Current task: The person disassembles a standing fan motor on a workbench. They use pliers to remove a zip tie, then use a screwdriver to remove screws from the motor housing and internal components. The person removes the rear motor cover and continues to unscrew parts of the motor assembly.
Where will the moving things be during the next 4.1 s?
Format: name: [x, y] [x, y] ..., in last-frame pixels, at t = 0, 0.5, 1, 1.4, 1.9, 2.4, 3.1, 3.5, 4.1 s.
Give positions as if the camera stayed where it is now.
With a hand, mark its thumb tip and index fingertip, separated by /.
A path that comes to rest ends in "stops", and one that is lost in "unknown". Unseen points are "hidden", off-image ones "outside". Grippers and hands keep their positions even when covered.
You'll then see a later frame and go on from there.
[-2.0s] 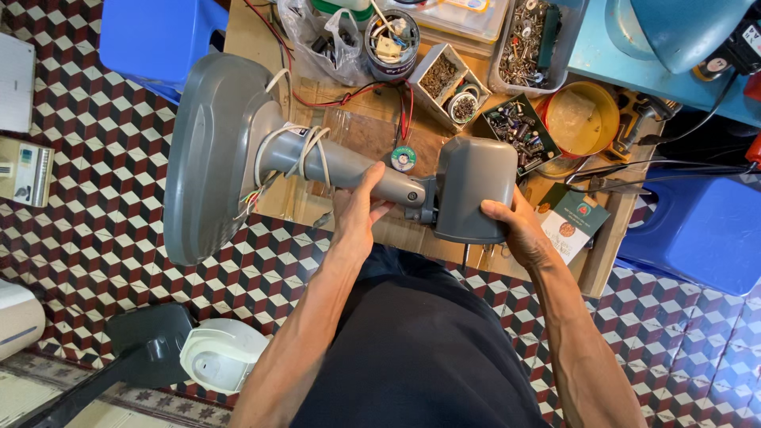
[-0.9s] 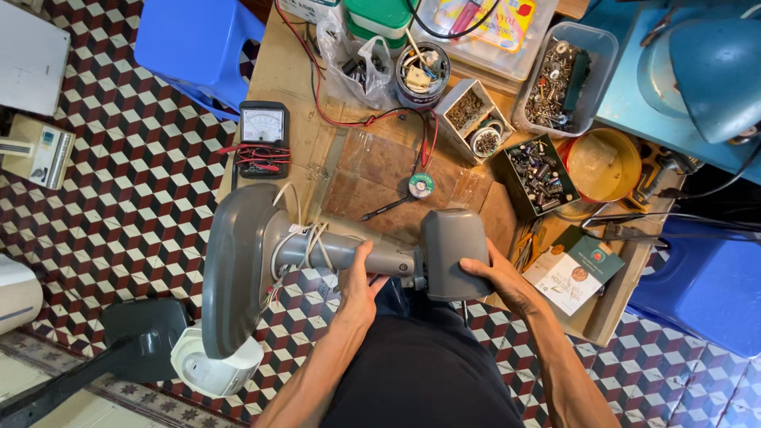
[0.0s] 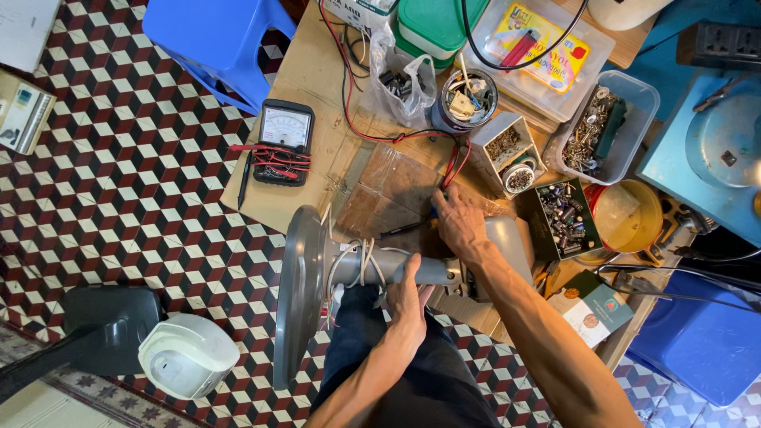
grey fan body with base and motor: [386, 267] [390, 256] [389, 248] [387, 251] [393, 228] [403, 213] [371, 205] [357, 183] [359, 173]
blue solder spool with green label: [462, 197] [499, 149] [479, 101] stops
black test probe with lead: [402, 229] [402, 229] [402, 229] [408, 210] [342, 11] [340, 115] [340, 115] [340, 115] hidden
black analog multimeter wrapped in red leads: [283, 143] [283, 143] [283, 143] [283, 143] [283, 143] [283, 143] [289, 155] [303, 148] [319, 77]
left hand: [414, 259]/[416, 265] [414, 252]/[414, 254] [415, 245]/[402, 251] [410, 246]/[409, 255] [425, 222]/[422, 229] [425, 213]/[432, 210] [270, 170]/[231, 146] [299, 190]/[282, 118] [311, 120]/[308, 52]
right hand: [439, 212]/[436, 192] [504, 162]/[508, 145] [456, 159]/[456, 146] [424, 212]/[420, 205] [365, 42]/[372, 18] [539, 245]/[567, 215] [358, 223]/[383, 185] [276, 193]/[349, 154] [257, 193]/[324, 156]

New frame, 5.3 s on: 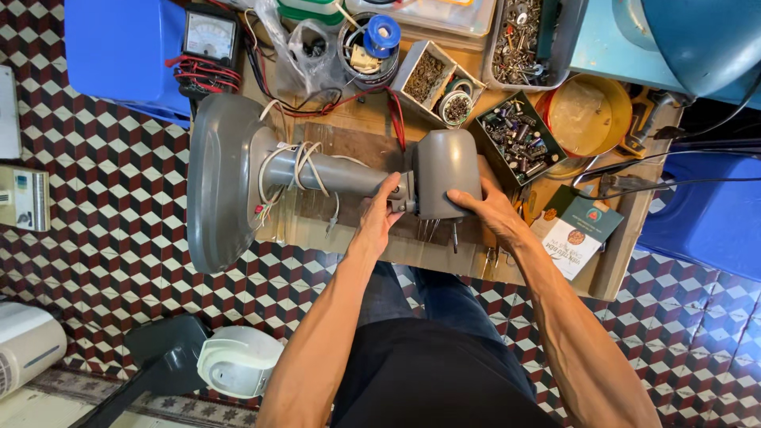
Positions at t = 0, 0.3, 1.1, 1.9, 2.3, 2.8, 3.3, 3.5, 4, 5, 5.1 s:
grey fan body with base and motor: [333, 175] [330, 174] [311, 177] [243, 191] [250, 197] [293, 175] [325, 176] [327, 179] [319, 181] [298, 179] [288, 177]
left hand: [393, 181]/[395, 183] [389, 178]/[389, 181] [364, 171]/[373, 172] [271, 175]/[297, 162] [322, 181]/[324, 161] [360, 167]/[358, 159] [384, 171]/[382, 161] [384, 173]/[385, 166] [375, 168]/[380, 165] [361, 166]/[376, 166] [349, 160]/[364, 160]
right hand: [452, 195]/[464, 178] [449, 209]/[467, 173] [430, 202]/[464, 154] [441, 204]/[441, 169] [450, 205]/[425, 178] [440, 190]/[451, 143] [447, 189]/[478, 150] [447, 189]/[479, 152] [452, 204]/[475, 170] [451, 187]/[430, 198] [446, 180]/[423, 205]

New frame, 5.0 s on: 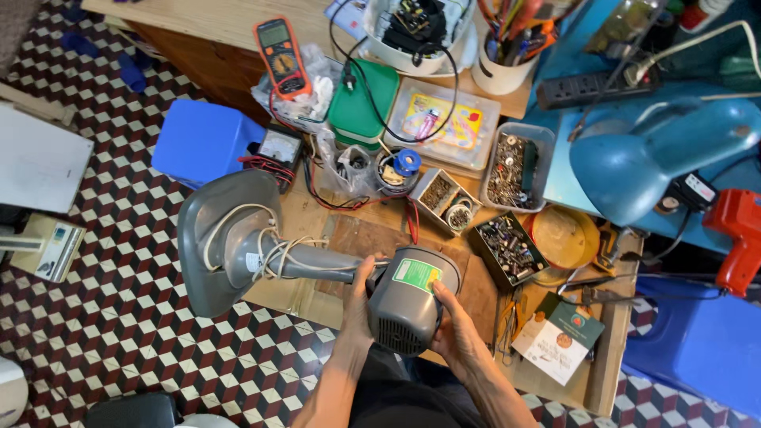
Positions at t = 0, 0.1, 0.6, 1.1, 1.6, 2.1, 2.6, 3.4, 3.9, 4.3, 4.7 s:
grey fan body with base and motor: [315, 264] [307, 261] [268, 253] [264, 249] [269, 255] [266, 254] [264, 249] [272, 249] [262, 244] [267, 251] [267, 252]
blue solder spool with green label: [407, 162] [407, 162] [390, 161] [474, 133] [464, 121] stops
small beige plastic part: [391, 175] [391, 175] [391, 175] [391, 175] [388, 179] [424, 149] [410, 159] [433, 182] [538, 262] [536, 251] [538, 254]
left hand: [369, 260]/[380, 261] [360, 254]/[371, 255] [319, 247]/[324, 260] [311, 244]/[316, 251] [318, 249]/[323, 257] [316, 251]/[325, 262] [317, 247]/[315, 257] [325, 249]/[324, 259] [319, 244]/[319, 253] [320, 251]/[330, 260] [320, 251]/[320, 257]
right hand: [441, 287]/[424, 294] [437, 280]/[417, 299] [381, 169]/[395, 140] [453, 130]/[479, 110] [390, 188]/[389, 169] [414, 152]/[422, 151] [405, 160]/[407, 159] [419, 181]/[429, 171] [520, 251]/[530, 246] [514, 238]/[523, 235] [517, 243]/[523, 242]

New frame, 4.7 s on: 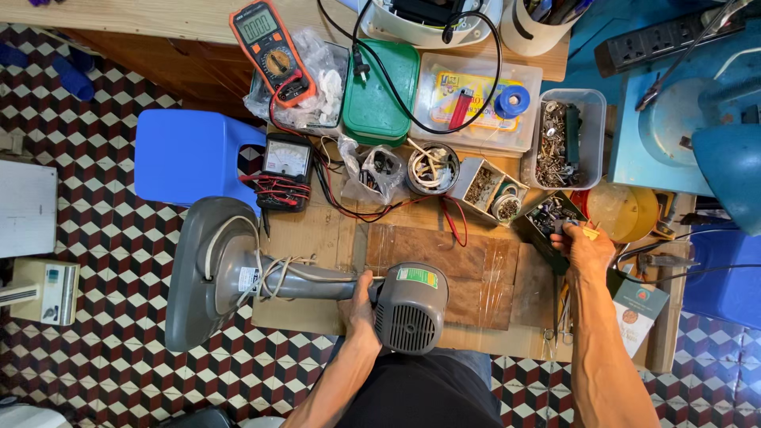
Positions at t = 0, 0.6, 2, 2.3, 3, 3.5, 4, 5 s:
grey fan body with base and motor: [312, 283] [314, 283] [348, 289] [335, 296] [345, 291] [342, 286] [337, 279] [337, 277]
round tin of wires and small parts: [432, 169] [432, 169] [432, 169] [432, 169] [432, 169] [432, 169] [432, 169] [403, 170]
small beige plastic part: [590, 234] [540, 223] [414, 130] [381, 94] [361, 101] [363, 108] stops
small dark grey component: [562, 227] [515, 215] [398, 128] [355, 85] stops
left hand: [370, 272]/[369, 276] [370, 271]/[377, 278] [400, 278]/[393, 280] [399, 289]/[385, 274] [399, 276]/[393, 279] [396, 271]/[390, 278] [393, 266]/[388, 274] [393, 261]/[392, 266]
right hand: [568, 226]/[573, 224] [520, 214]/[526, 210] [391, 133]/[395, 125] [359, 103]/[373, 87] [358, 124]/[366, 87] [467, 127]/[475, 119] [507, 162]/[510, 155] [426, 159]/[432, 155]

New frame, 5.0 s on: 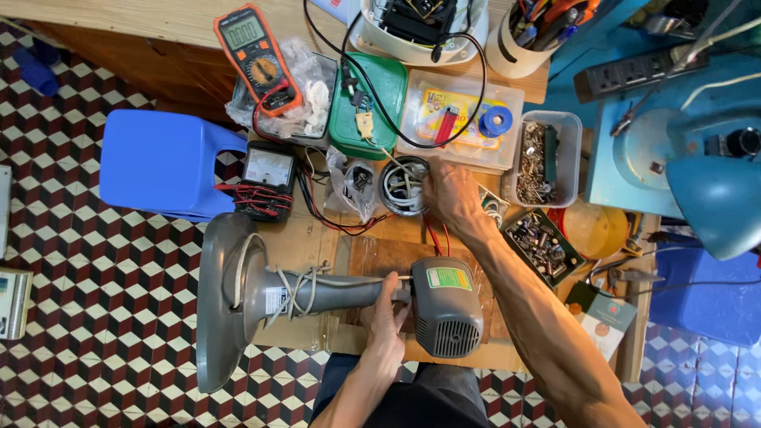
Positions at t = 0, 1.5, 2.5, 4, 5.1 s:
grey fan body with base and motor: [335, 292] [319, 311] [347, 292] [396, 303] [404, 311]
round tin of wires and small parts: [405, 185] [465, 285] [487, 311] hidden hidden
left hand: [394, 277]/[391, 282] [366, 286]/[392, 292] [401, 275]/[421, 285] [505, 332]/[457, 261] [501, 336]/[454, 273]
right hand: [428, 175]/[435, 171] [488, 294]/[487, 286] [541, 342]/[527, 307] [533, 294]/[517, 268] [565, 316]/[605, 304]

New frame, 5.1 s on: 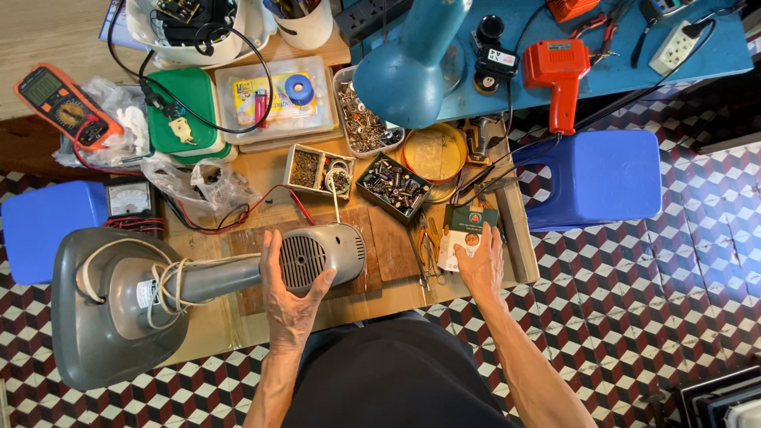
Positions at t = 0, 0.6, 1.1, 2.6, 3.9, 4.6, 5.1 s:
flat green and white box: [468, 238] [468, 238] [473, 235] [453, 222] stops
screwdriver with red and black handle: hidden hidden hidden [517, 214] [310, 254] [280, 258] [280, 252]
left hand: [335, 274]/[276, 235] [334, 272]/[277, 233] [329, 270]/[274, 234] [325, 269]/[268, 231] [334, 286]/[293, 219] [336, 287]/[294, 219] [347, 269]/[324, 240]
right hand: [456, 246]/[488, 221] [423, 281]/[427, 268] [475, 240]/[500, 230] [530, 220]/[537, 209] [306, 256]/[312, 241] [289, 275]/[276, 251] [278, 263]/[296, 263]

